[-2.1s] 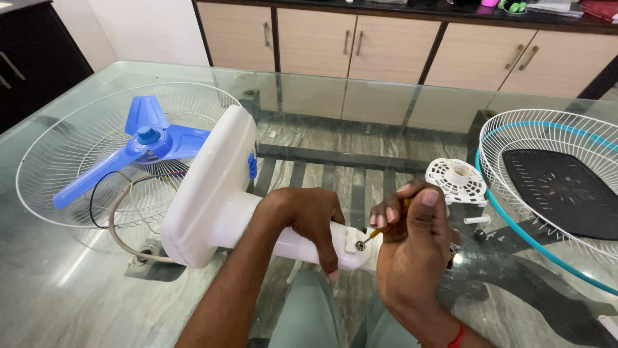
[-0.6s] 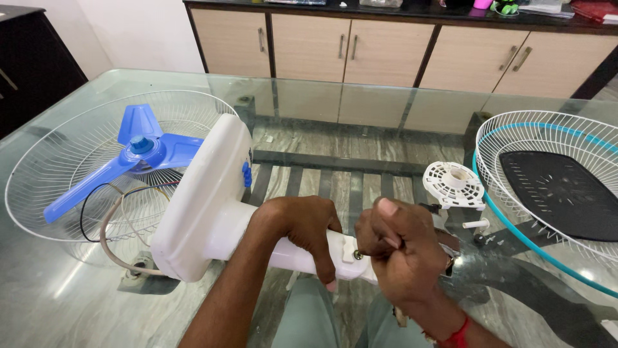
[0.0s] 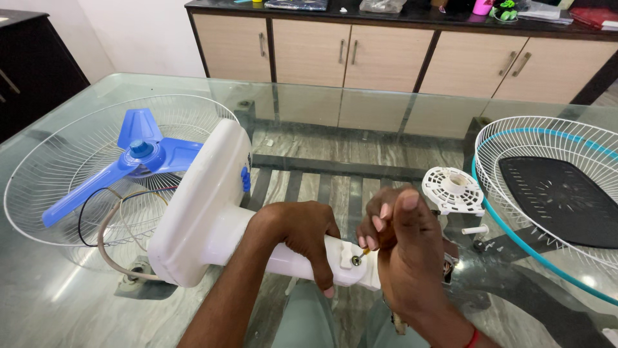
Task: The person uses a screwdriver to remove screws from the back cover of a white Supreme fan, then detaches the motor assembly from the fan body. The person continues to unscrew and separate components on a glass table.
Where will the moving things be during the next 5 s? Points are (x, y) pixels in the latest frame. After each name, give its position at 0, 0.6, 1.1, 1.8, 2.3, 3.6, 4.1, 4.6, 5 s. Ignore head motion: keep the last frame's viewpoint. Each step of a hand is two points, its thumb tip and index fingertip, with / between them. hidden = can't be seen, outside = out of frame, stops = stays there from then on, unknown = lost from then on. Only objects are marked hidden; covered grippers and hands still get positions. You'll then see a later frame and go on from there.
yellow-handled screwdriver: (377, 244) (378, 243) (379, 228) (373, 234) (369, 238) (377, 231) (376, 237) (374, 241) (370, 246)
left hand: (319, 296)/(321, 265) (318, 293)/(321, 265) (318, 292)/(319, 264) (317, 293)/(319, 265) (317, 293)/(319, 265) (355, 260)/(381, 186) (383, 228)/(404, 220) (385, 227)/(406, 221) (391, 233)/(405, 224)
right hand: (414, 198)/(385, 220) (401, 201)/(401, 245) (398, 198)/(383, 217) (383, 212)/(384, 248) (379, 218)/(371, 223) (360, 254)/(365, 231) (374, 246)/(361, 227) (364, 272)/(358, 226) (365, 255)/(368, 233)

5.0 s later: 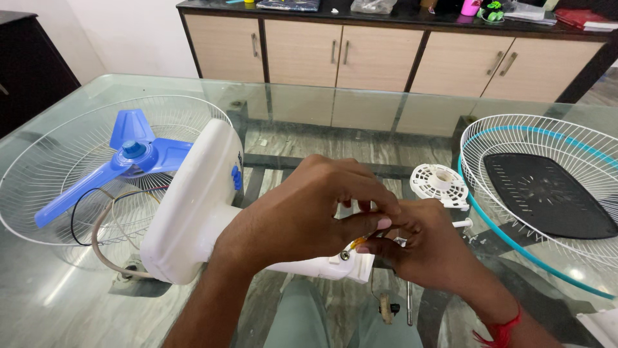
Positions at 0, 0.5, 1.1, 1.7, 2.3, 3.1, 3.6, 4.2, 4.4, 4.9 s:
yellow-handled screwdriver: (362, 240) (360, 239) (359, 242) (370, 224) (361, 243) (371, 227) (365, 239) (363, 238) (368, 235) (374, 232)
left hand: (382, 226)/(395, 217) (372, 228)/(390, 216) (387, 233)/(380, 217) (403, 248)/(408, 218) (383, 240)/(396, 235) (384, 247)/(401, 225) (380, 251)/(390, 211) (380, 246)/(398, 224) (382, 253)/(392, 219) (395, 266)/(408, 207)
right hand: (358, 249)/(360, 228) (355, 263)/(354, 228) (353, 261)/(363, 227) (366, 252)/(363, 233) (360, 259)/(352, 233) (361, 254)/(352, 228) (357, 263)/(350, 210) (363, 246)/(361, 202) (365, 254)/(353, 200) (360, 259)/(360, 193)

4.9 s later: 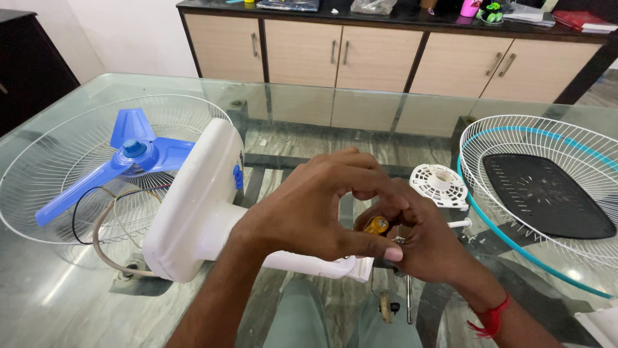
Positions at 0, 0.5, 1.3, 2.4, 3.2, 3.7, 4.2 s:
yellow-handled screwdriver: (374, 229) (360, 241) (363, 237) (363, 235) (374, 229) (373, 232) (370, 234)
left hand: (394, 262)/(408, 204) (384, 241)/(399, 214) (381, 249)/(400, 221) (376, 244)/(396, 217) (388, 255)/(402, 220) (381, 248)/(390, 210) (381, 240)/(403, 221)
right hand: (360, 256)/(360, 191) (363, 253)/(352, 186) (363, 245)/(361, 187) (360, 252)/(351, 209) (367, 249)/(363, 233) stops

